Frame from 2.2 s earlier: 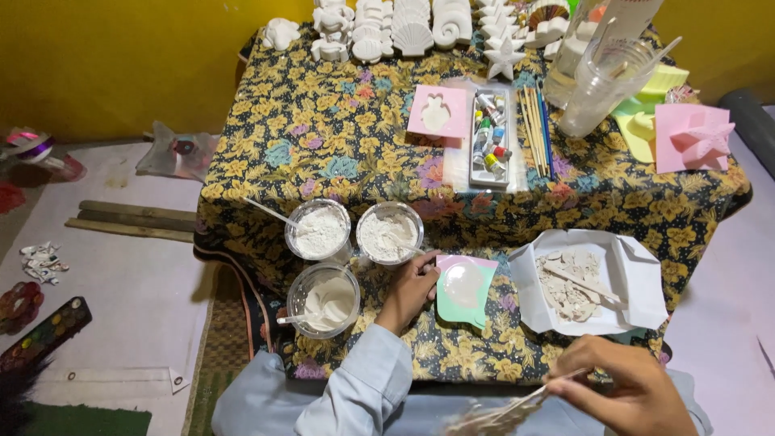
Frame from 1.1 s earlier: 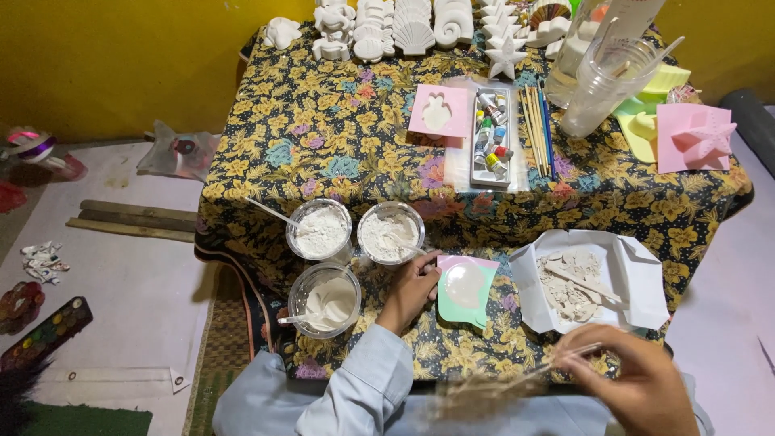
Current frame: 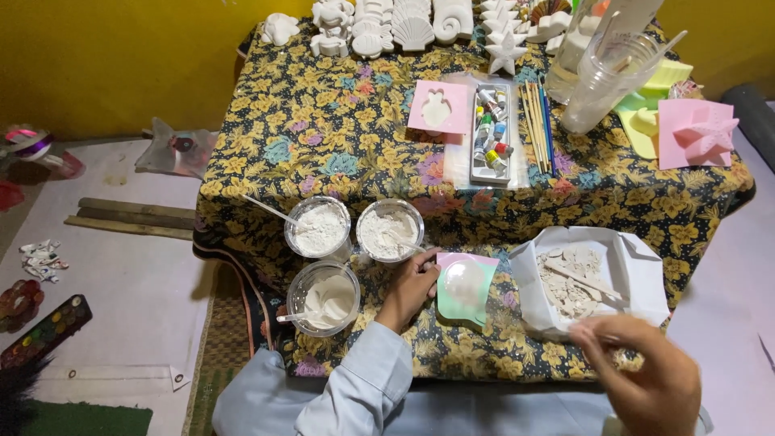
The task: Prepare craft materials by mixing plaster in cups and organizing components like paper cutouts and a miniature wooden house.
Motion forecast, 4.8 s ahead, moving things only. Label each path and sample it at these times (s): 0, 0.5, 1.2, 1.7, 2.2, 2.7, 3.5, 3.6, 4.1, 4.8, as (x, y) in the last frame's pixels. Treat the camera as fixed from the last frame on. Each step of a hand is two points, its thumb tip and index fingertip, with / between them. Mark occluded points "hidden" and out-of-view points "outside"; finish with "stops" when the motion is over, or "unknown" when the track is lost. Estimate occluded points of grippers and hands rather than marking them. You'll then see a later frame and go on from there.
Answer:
woven popsicle-stick fan: (515, 312) (528, 285) (509, 307) (499, 324) (499, 336) (493, 343) (485, 379) (527, 284) (510, 311) (482, 402)
right hand: (571, 351)/(575, 339) (580, 324)/(587, 324) (581, 307)/(581, 309) (567, 321)/(571, 317) (573, 329)/(565, 318) (573, 342)/(574, 337) (572, 358)/(569, 347) (577, 338)/(573, 327) (565, 347)/(560, 337) (567, 348)/(561, 341)

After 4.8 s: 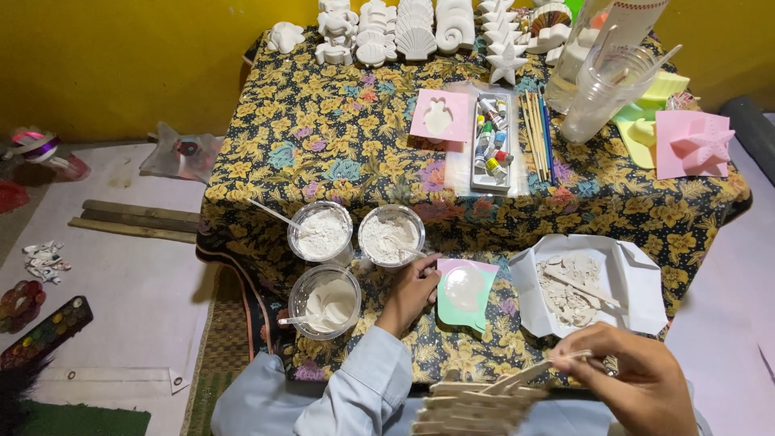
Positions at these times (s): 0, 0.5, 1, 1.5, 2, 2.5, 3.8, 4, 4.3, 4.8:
woven popsicle-stick fan: (482, 406) (487, 385) (487, 366) (485, 353) (477, 362) (479, 364) (526, 292) (532, 280) (544, 287) (534, 286)
right hand: (566, 353)/(560, 346) (563, 362)/(558, 353) (568, 360)/(559, 354) (534, 362)/(532, 354) (495, 357)/(507, 324) (499, 357)/(501, 341) (575, 330)/(579, 324) (576, 320)/(580, 320) (581, 326)/(579, 324) (583, 313)/(584, 310)

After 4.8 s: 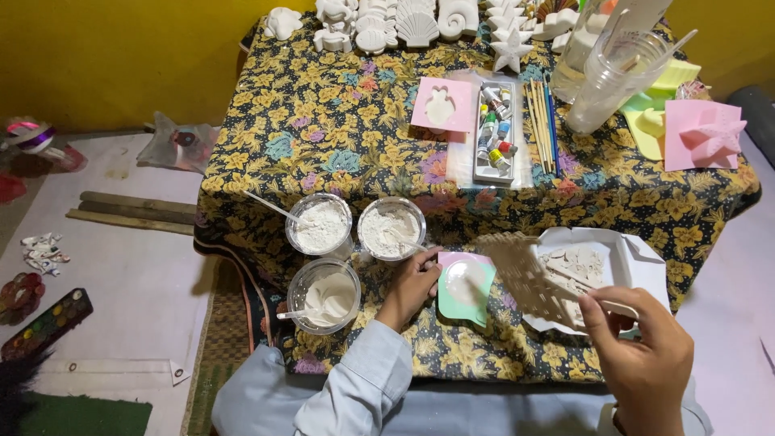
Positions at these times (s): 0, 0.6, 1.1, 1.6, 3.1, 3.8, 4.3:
woven popsicle-stick fan: (535, 279) (490, 346) (501, 340) (495, 344) (491, 336) (494, 337) (527, 285)
right hand: (585, 306)/(586, 303) (520, 357)/(514, 346) (552, 340)/(540, 335) (553, 341)/(552, 341) (539, 354)/(543, 355) (552, 342)/(569, 363) (563, 337)/(575, 359)

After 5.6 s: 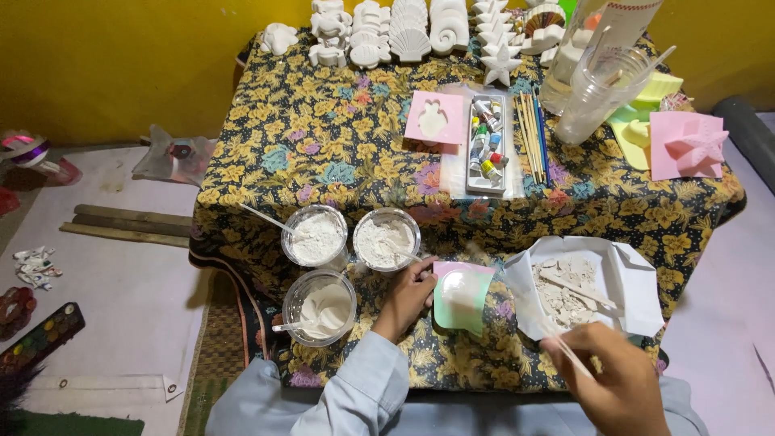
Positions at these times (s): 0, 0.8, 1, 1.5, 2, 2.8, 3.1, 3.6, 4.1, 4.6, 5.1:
woven popsicle-stick fan: (523, 303) (527, 265) (501, 316) (489, 363) (549, 278) (558, 277) (545, 267) stops
left hand: (436, 276)/(437, 258) (435, 275)/(437, 257) (436, 276)/(437, 258) (435, 275)/(438, 257) (435, 276)/(436, 257) (436, 279)/(435, 274) (437, 280)/(436, 270) (438, 282)/(437, 265) stops
right hand: (548, 352)/(557, 362) (549, 343)/(562, 357) (539, 357)/(547, 363) (542, 369)/(550, 382) (632, 276)/(642, 305) (645, 265)/(640, 286) (668, 272)/(678, 281) (485, 318)/(485, 293) (485, 306)/(486, 285) (485, 303)/(487, 283) (487, 303)/(489, 279)

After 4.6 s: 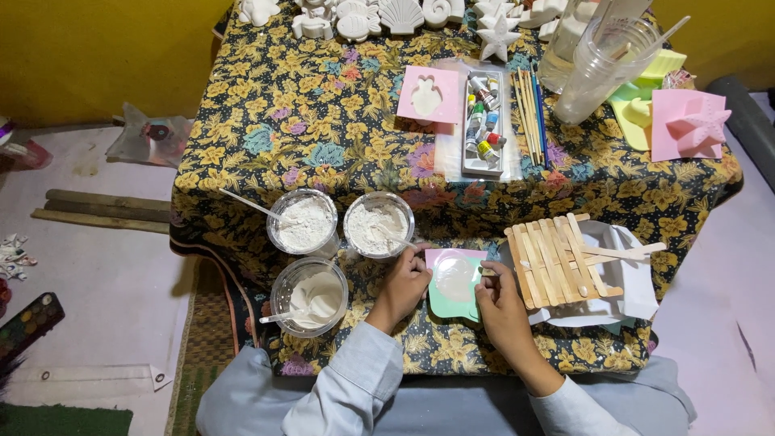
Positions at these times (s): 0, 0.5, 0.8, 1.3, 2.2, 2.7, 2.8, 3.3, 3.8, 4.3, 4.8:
green and pink silicone mold: (455, 282) (457, 281) (456, 279) (454, 280) (453, 280) (487, 290) (496, 284) (369, 112) (342, 97) stops
left hand: (429, 271)/(432, 247) (430, 269)/(431, 243) (427, 270)/(429, 247) (426, 266)/(422, 246) (427, 263)/(430, 264) (447, 297)/(457, 271) (448, 299)/(455, 263) (329, 110)/(332, 116) (325, 89)/(313, 93) (326, 90)/(302, 87) (442, 287)/(472, 274)
right hand: (480, 286)/(482, 266) (482, 286)/(484, 262) (483, 286)/(483, 262) (482, 288)/(485, 263) (477, 288)/(482, 262) (524, 300)/(528, 260) (535, 287)/(535, 246) (403, 115)/(399, 71) (367, 99)/(368, 66) (402, 74)/(398, 53) (438, 122)/(438, 96)

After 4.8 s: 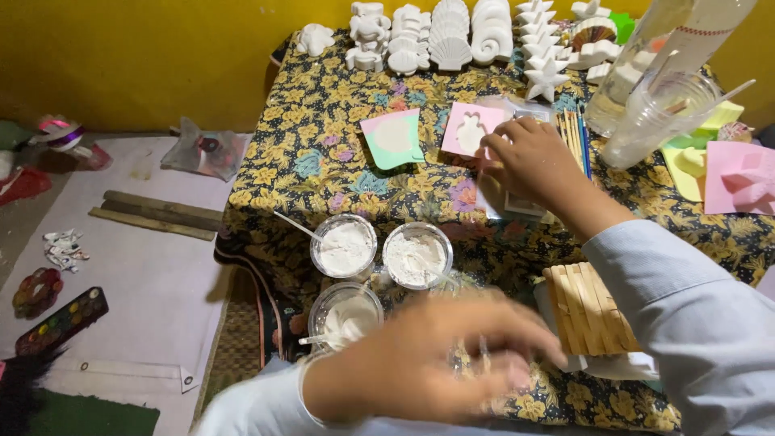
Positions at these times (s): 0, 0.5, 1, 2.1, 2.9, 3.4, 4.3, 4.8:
small pink square silicone mold: (471, 132) (468, 129) (506, 250) (479, 294) (483, 297) stops
left hand: (511, 361)/(542, 350) (533, 369)/(547, 365) (464, 283)/(511, 282) (481, 292)/(457, 266) (458, 278)/(457, 269) (469, 273)/(474, 286) (476, 277)/(477, 289) (475, 278)/(478, 289)
right hand: (486, 166)/(488, 141) (490, 126)/(490, 117) (525, 256)/(525, 252) (490, 284)/(488, 299) (496, 281)/(490, 289) (501, 279)/(494, 289) stops

